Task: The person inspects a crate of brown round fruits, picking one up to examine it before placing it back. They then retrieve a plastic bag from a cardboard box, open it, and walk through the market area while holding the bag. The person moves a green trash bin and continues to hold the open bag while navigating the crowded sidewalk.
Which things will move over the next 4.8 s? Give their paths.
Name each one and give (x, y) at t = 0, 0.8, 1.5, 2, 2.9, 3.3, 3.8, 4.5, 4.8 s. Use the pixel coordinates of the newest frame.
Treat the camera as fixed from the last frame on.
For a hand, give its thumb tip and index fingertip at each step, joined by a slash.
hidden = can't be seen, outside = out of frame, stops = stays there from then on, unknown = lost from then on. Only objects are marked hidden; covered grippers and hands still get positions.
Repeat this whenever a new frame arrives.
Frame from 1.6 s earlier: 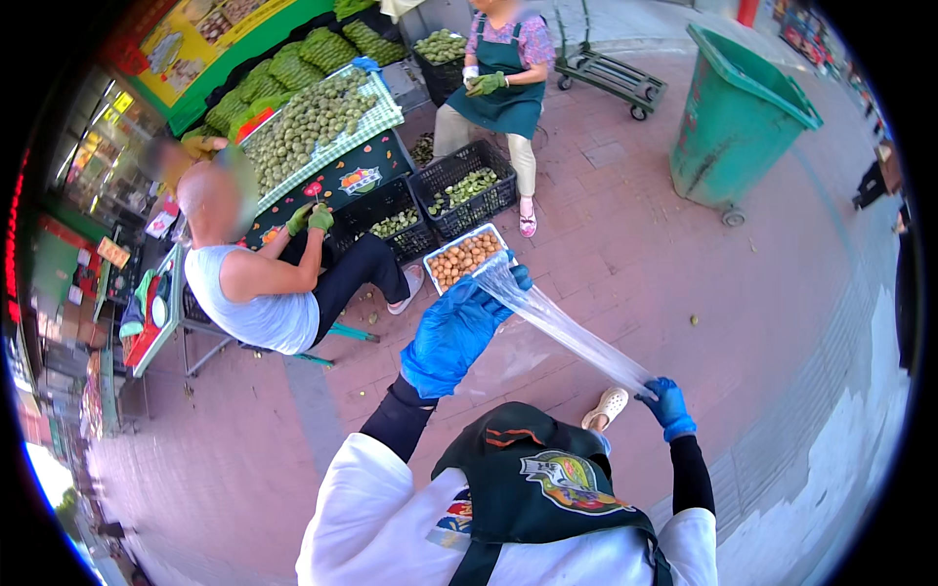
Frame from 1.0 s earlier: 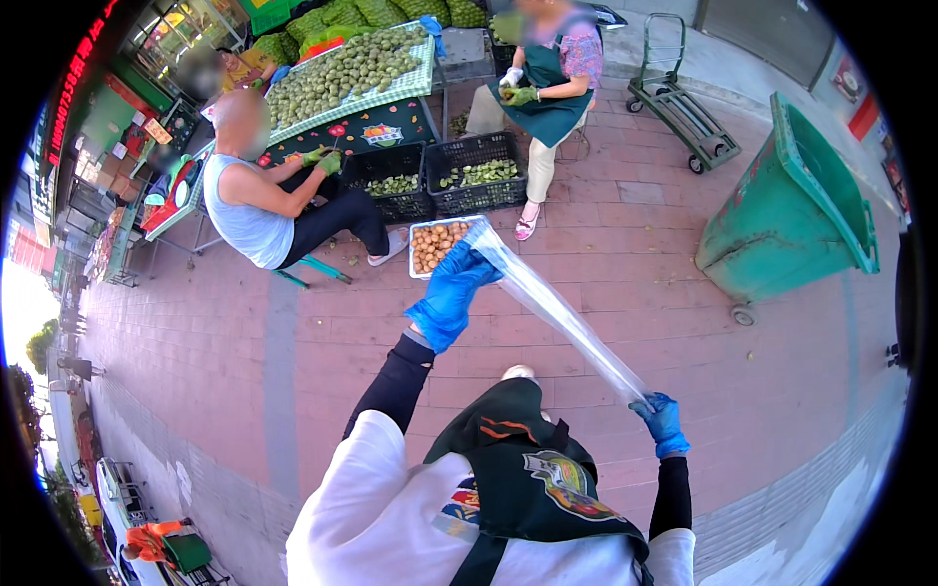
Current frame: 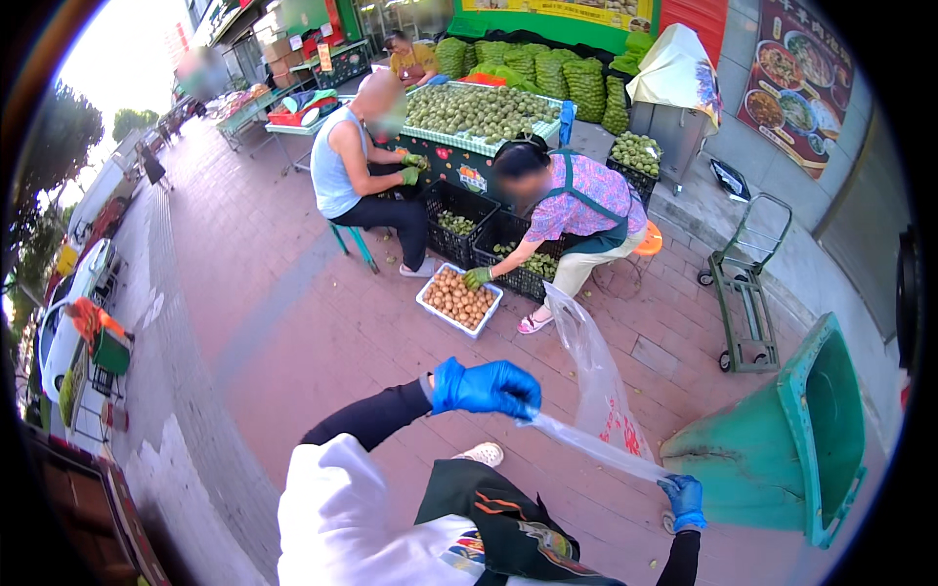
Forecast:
clear plastic bag with red print: (604, 418) (592, 499) (623, 500) (646, 478) (744, 306) (748, 254) (746, 195) (697, 184) (686, 184)
green metal platform cart: (744, 308) (744, 308) (744, 308) (744, 308) (744, 308) (744, 308) (744, 308) (748, 291) (750, 281)
left hand: (529, 416)/(529, 419) (482, 495)/(482, 484) (529, 413)/(533, 407) (653, 428)/(651, 415) (727, 280)/(726, 275) (737, 245)/(736, 243) (720, 164)/(719, 164) (685, 168)/(683, 168) (677, 169)/(675, 170)
right hand: (662, 487)/(667, 480) (678, 538)/(685, 522) (723, 527)/(723, 520) (666, 435)/(690, 407) (779, 258)/(780, 253) (792, 267)/(792, 266) (785, 238)/(783, 240) (775, 214)/(772, 211) (788, 211)/(784, 208)

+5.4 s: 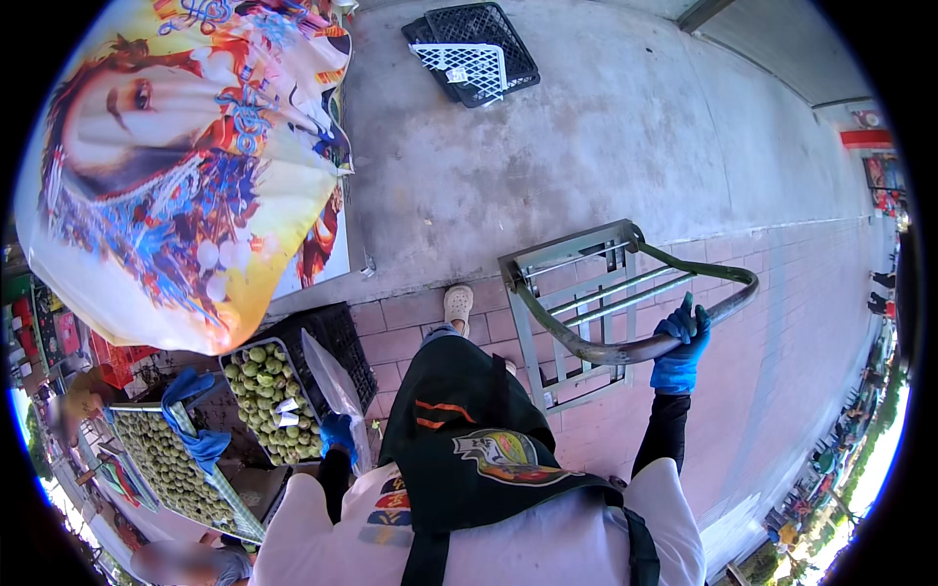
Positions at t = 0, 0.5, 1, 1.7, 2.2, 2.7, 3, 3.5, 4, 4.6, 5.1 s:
clear plastic bag with red print: (334, 388) (328, 351) (327, 333) (359, 391) (353, 373) (371, 373) (388, 371) (417, 372) (510, 491) (677, 458) (739, 427)
green metal platform cart: (575, 315) (549, 261) (529, 205) (539, 199) (533, 149) (508, 92) (514, 98) (504, 99) stops
left hand: (342, 414)/(340, 412) (353, 381)/(352, 376) (359, 386)/(359, 382) (370, 437)/(371, 439) (359, 404)/(362, 410) (379, 415)/(381, 424) (413, 427)/(416, 434) (498, 418)/(495, 418) (585, 447)/(584, 447) (716, 436)/(718, 434) (778, 427)/(778, 428)
right hand: (701, 305)/(692, 293) (659, 161)/(641, 146) outside outside outside outside outside (495, 239)/(477, 241) (584, 458)/(587, 467) (642, 479)/(639, 479) (693, 515)/(693, 513)

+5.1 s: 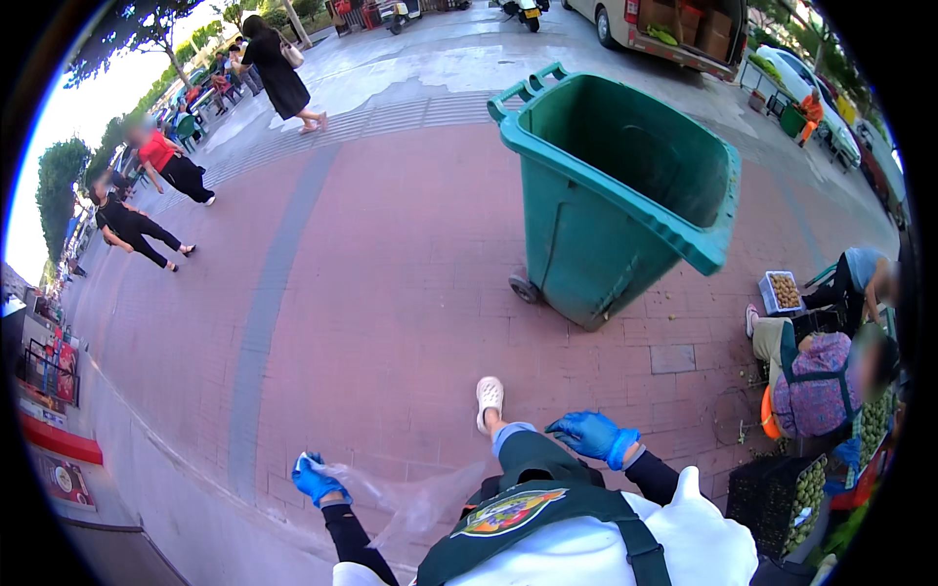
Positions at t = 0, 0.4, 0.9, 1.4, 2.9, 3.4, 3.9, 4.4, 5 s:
clear plastic bag with red print: (415, 498) (381, 322) (369, 142) (503, 70) (567, 92) (545, 100) (533, 97) (561, 107) (587, 119)
green wheeled trash bin: (616, 190) (616, 190) (639, 199) (624, 221) (613, 233) (579, 237) (564, 240) (569, 252) (560, 237)
left hand: (306, 455)/(307, 454) (288, 344)/(288, 340) (425, 107)/(429, 111) (535, 87)/(552, 82) (519, 102)/(524, 108) (499, 109)/(502, 113) (501, 110)/(502, 114) (537, 114)/(538, 117) (556, 123)/(556, 126)
right hand: (561, 440)/(553, 431) (449, 231)/(444, 224) (497, 119)/(519, 105) (503, 107)/(504, 118) (474, 121)/(477, 128) (456, 133)/(456, 140) (456, 129)/(458, 135) (505, 134)/(508, 141) (501, 130)/(502, 137)

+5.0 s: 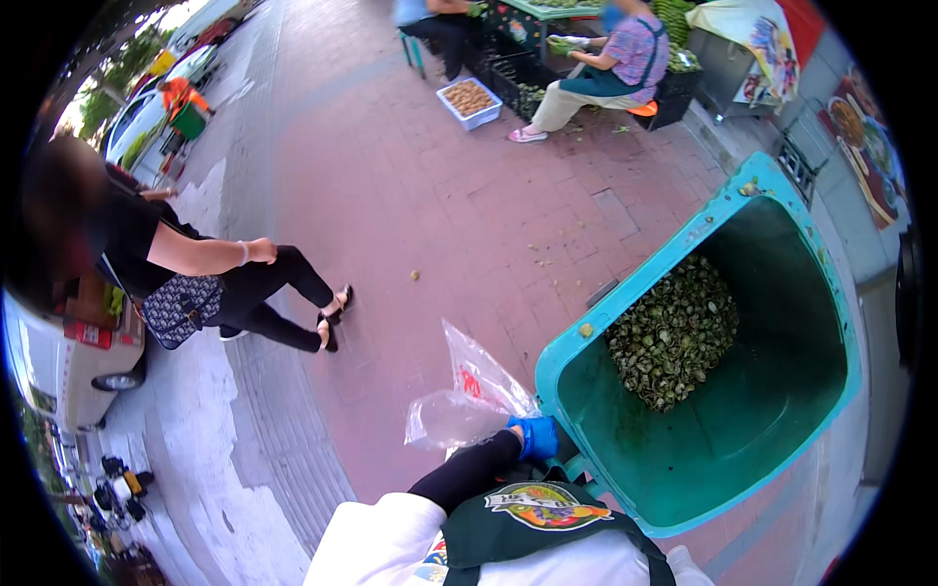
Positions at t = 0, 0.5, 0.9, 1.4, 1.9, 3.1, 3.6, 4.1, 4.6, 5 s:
clear plastic bag with red print: (469, 398) (453, 394) (451, 372) (460, 365) (460, 343) (452, 316) (479, 321) (462, 329) (327, 411) (204, 353)
green wheeled trash bin: (701, 352) (694, 341) (702, 343) (704, 354) (714, 351) (708, 426) (726, 416) (756, 390) (706, 408) (706, 408)
left hand: (541, 448)/(540, 446) (521, 432)/(521, 429) (520, 424)/(521, 419) (516, 424)/(519, 419) (536, 394)/(534, 388) (510, 479)/(518, 472) (543, 471)/(550, 465) (581, 453)/(587, 451) (284, 414)/(297, 425) (188, 376)/(197, 375)
right hand: (606, 515)/(609, 507) (563, 499)/(568, 493) (558, 492)/(563, 485) (553, 489)/(558, 483) (565, 477)/(575, 468) (521, 577)/(526, 570) (549, 574)/(555, 573) (616, 572)/(623, 569) (337, 448)/(342, 417) (211, 394)/(209, 370)

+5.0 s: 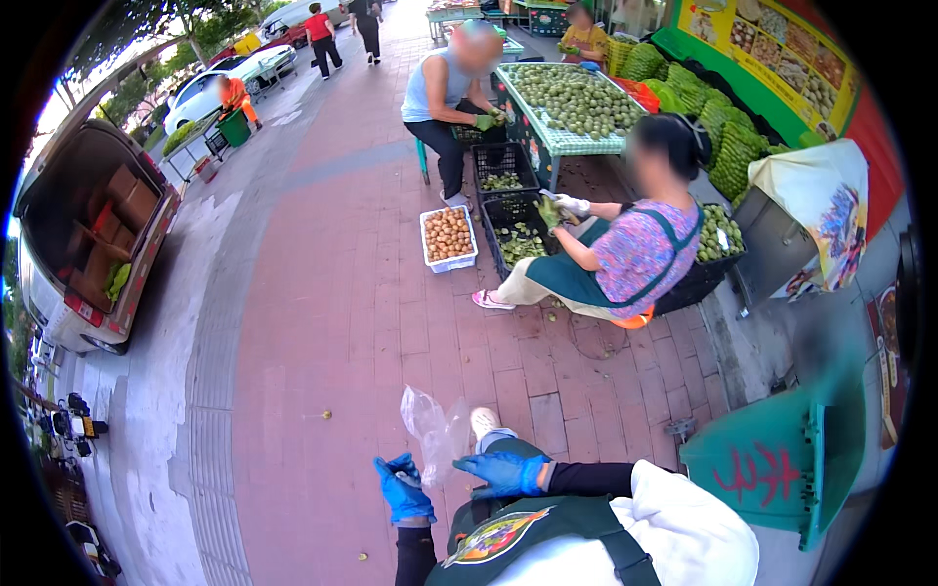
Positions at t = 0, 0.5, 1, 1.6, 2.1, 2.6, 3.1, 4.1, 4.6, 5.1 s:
clear plastic bag with red print: (437, 432) (261, 238) (239, 165) (239, 131) (289, 103) (323, 71) (333, 43) (388, 38) stops
left hand: (377, 459)/(404, 460) (195, 258)/(207, 247) (175, 161)/(182, 154) (188, 120)/(194, 125) (256, 122)/(259, 123) (292, 79)/(295, 78) (331, 46)/(335, 40) (375, 44)/(377, 44) (383, 47)/(385, 47) (388, 36)/(391, 36)
right hand: (477, 493)/(460, 459) (334, 323)/(338, 279) (289, 207)/(300, 179) (271, 134)/(268, 139) (317, 84)/(315, 90) (348, 59)/(350, 62) (341, 42)/(341, 40) (378, 36)/(380, 34) stops

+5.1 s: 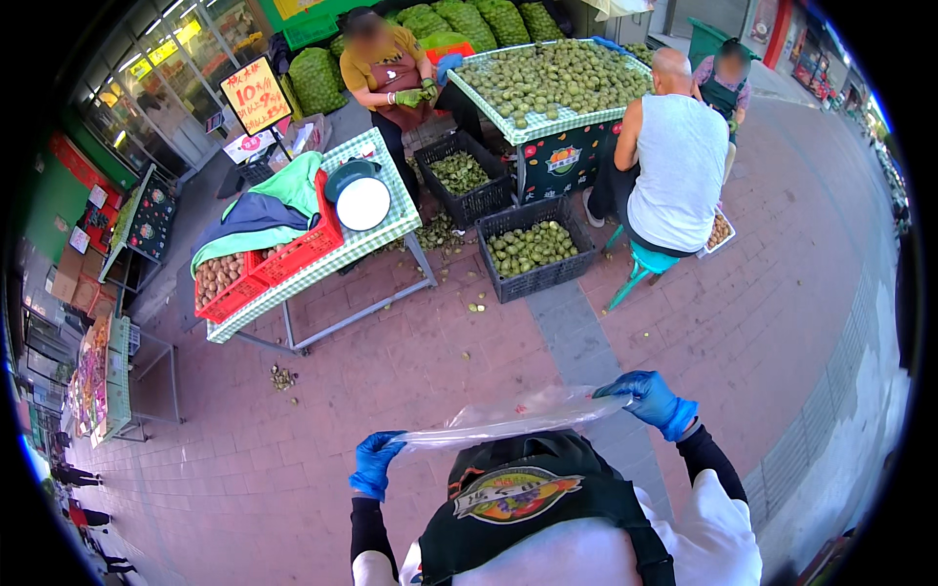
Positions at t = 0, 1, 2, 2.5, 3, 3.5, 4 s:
clear plastic bag with red print: (513, 418) (523, 413) (523, 408) (524, 403) (522, 391) (488, 401) (321, 449)
left hand: (402, 445)/(401, 436) (378, 430)/(380, 420) (378, 443)/(376, 438) (363, 441)/(364, 438) (366, 433)/(367, 430) (340, 451)/(341, 450) (249, 510)/(250, 510)
right hand: (614, 405)/(604, 396) (638, 395)/(632, 390) (641, 386)/(628, 379) (649, 375)/(638, 370) (647, 361)/(638, 354) (606, 347)/(599, 347) (397, 388)/(400, 386)

